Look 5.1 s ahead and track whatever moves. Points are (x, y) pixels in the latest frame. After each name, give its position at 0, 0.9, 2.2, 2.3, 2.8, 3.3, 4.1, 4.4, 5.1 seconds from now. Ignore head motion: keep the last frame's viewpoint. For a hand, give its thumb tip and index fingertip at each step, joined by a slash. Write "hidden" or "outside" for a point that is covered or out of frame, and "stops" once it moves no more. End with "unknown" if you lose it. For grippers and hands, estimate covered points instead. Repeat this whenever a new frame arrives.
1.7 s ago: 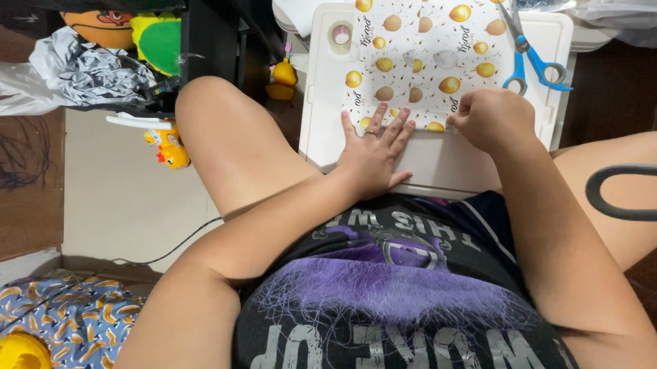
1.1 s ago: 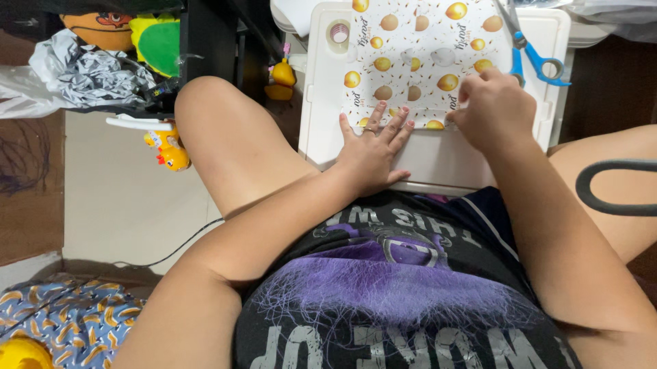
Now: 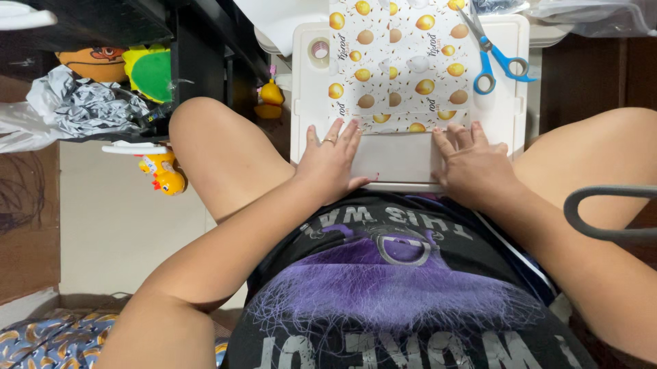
left hand: (368, 183)/(358, 129) (362, 189)/(356, 134) (363, 177)/(350, 134) (373, 177)/(362, 129) (379, 171)/(370, 129) (378, 168)/(368, 134) (393, 124)/(378, 120) (384, 127)/(377, 122) (347, 129)/(345, 128)
right hand: (433, 173)/(438, 129) (369, 168)/(369, 128) (436, 158)/(465, 120) (417, 159)/(433, 116) (395, 171)/(395, 132) (398, 170)/(399, 130) (401, 129)/(411, 122) (404, 128)/(412, 123) (448, 125)/(455, 118)

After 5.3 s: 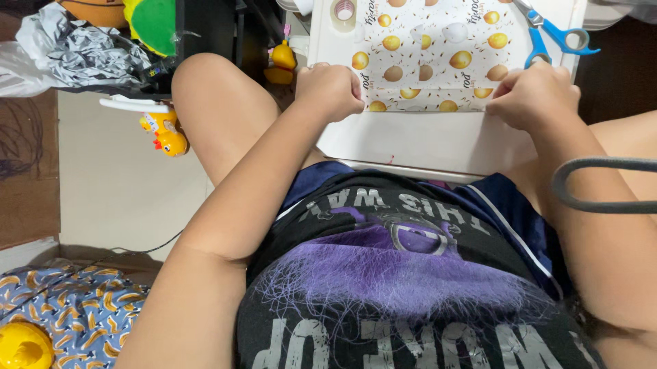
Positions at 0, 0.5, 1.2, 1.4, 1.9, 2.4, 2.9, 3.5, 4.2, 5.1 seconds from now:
balloon-print wrapping paper: (433, 30) (441, 29) (436, 31) (436, 27) (447, 14) outside outside outside (369, 2) outside
left hand: (357, 106)/(356, 105) (341, 105)/(338, 102) (379, 115)/(375, 88) (379, 114)/(373, 91) (373, 89)/(377, 77) (376, 61)/(382, 51) (373, 80)/(371, 74) (416, 108)/(417, 96) (427, 99)/(420, 94) (412, 106)/(419, 100)
right hand: (492, 110)/(499, 103) (511, 110)/(521, 108) (514, 108)/(523, 106) (499, 102)/(518, 87) (527, 51)/(549, 27) (530, 47)/(558, 37) (451, 85)/(457, 89) (430, 86)/(432, 86) (437, 89)/(437, 94) (443, 106)/(438, 97)

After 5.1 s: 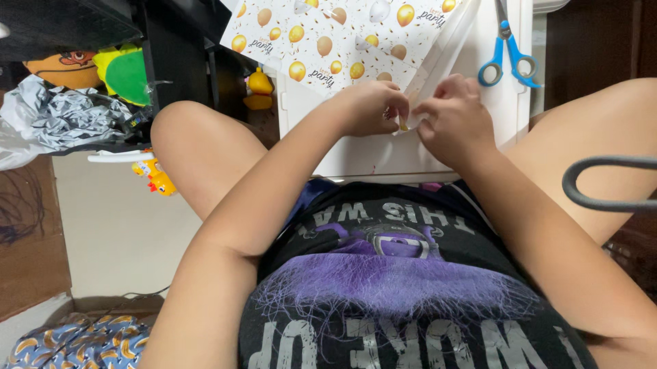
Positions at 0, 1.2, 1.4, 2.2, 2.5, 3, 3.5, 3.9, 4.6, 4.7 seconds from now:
balloon-print wrapping paper: (347, 31) (357, 24) (361, 23) (377, 29) (375, 30) (377, 29) (377, 31) (377, 29) (369, 30) (370, 32)
left hand: (396, 125)/(401, 118) (398, 122)/(408, 117) (401, 115)/(406, 109) (400, 129)/(411, 121) (412, 110)/(418, 106) (400, 106)/(407, 111) (397, 127)/(412, 124) (404, 126)/(420, 121) (406, 131)/(423, 120) (407, 133)/(421, 120)
right hand: (425, 122)/(419, 113) (426, 120)/(420, 112) (430, 112)/(424, 105) (441, 138)/(432, 125) (440, 135)/(433, 121) (426, 134)/(429, 125) (422, 128)/(421, 120) (427, 126)/(424, 117) (429, 123)/(427, 119) (426, 128)/(428, 121)

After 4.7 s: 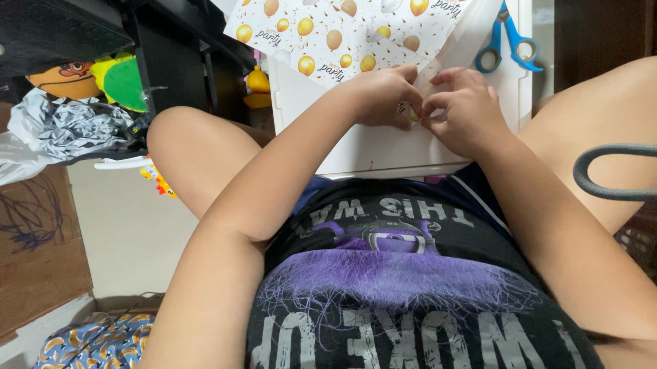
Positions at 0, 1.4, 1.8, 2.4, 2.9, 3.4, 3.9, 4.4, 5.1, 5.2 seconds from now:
left hand: (404, 130)/(418, 117) (405, 116)/(403, 103) (409, 116)/(403, 108) (400, 122)/(399, 108) (399, 127)/(423, 67) (406, 123)/(407, 113) (413, 117)/(404, 104) (403, 103)/(403, 100) (410, 126)/(407, 101) (412, 123)/(407, 100)
right hand: (423, 124)/(425, 118) (418, 118)/(428, 118) (422, 109)/(438, 113) (420, 134)/(423, 118) (418, 129)/(417, 119) (413, 125)/(421, 119) (416, 121)/(431, 121) (413, 122)/(428, 121) (416, 118)/(425, 114) (417, 118)/(426, 113)

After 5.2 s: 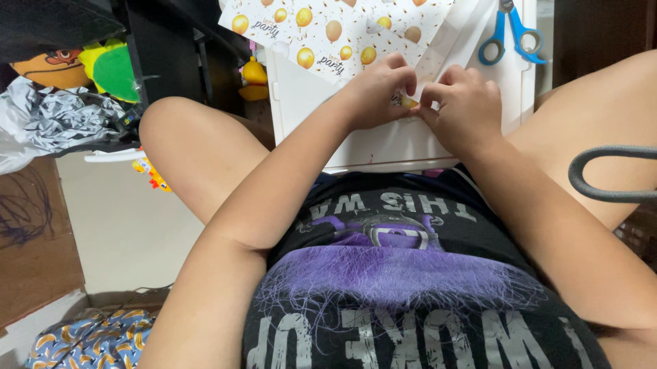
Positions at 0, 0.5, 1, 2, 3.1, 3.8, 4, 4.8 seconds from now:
balloon-print wrapping paper: (357, 25) (356, 23) (359, 23) (329, 22) stops
left hand: (413, 116)/(408, 93) (407, 124)/(414, 86) (401, 96)/(402, 80) (400, 117)/(412, 84) (401, 114)/(413, 86) (398, 109)/(408, 78) (394, 110)/(398, 79) (381, 83)/(394, 77)
right hand: (418, 111)/(427, 107) (417, 110)/(427, 102) (416, 113)/(431, 104) (420, 88)/(432, 85) (435, 73)/(449, 77) (437, 73)/(451, 78) (435, 74)/(448, 76) (403, 84)/(399, 84)

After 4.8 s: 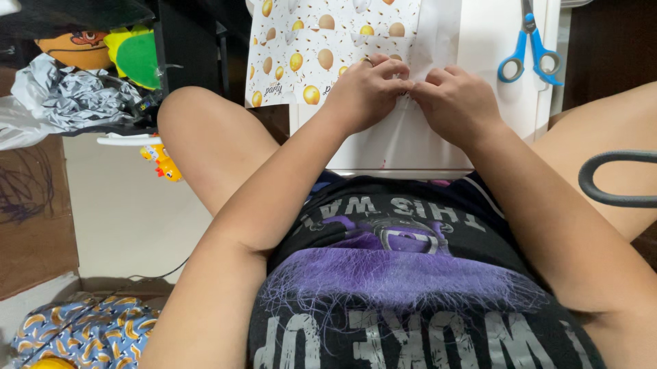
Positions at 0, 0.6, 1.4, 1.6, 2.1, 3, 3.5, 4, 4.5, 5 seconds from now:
balloon-print wrapping paper: (351, 31) (350, 30) (348, 32) (347, 34) (353, 26) (432, 4) (416, 17) (410, 30) stops
left hand: (395, 92)/(409, 87) (397, 93)/(406, 86) (397, 97)/(406, 88) (394, 98)/(403, 90) (429, 127)/(432, 80) (332, 86)/(334, 85) (403, 137)/(415, 109) (417, 157)/(429, 111) (437, 155)/(439, 80) (434, 156)/(441, 98)
right hand: (418, 94)/(413, 94) (424, 103)/(422, 103) (428, 106)/(425, 107) (430, 112)/(427, 113) (460, 68)/(462, 65) (470, 74)/(468, 68) (452, 110)/(449, 103) (449, 113)/(449, 108) (459, 105)/(452, 102) (448, 107)/(448, 103)

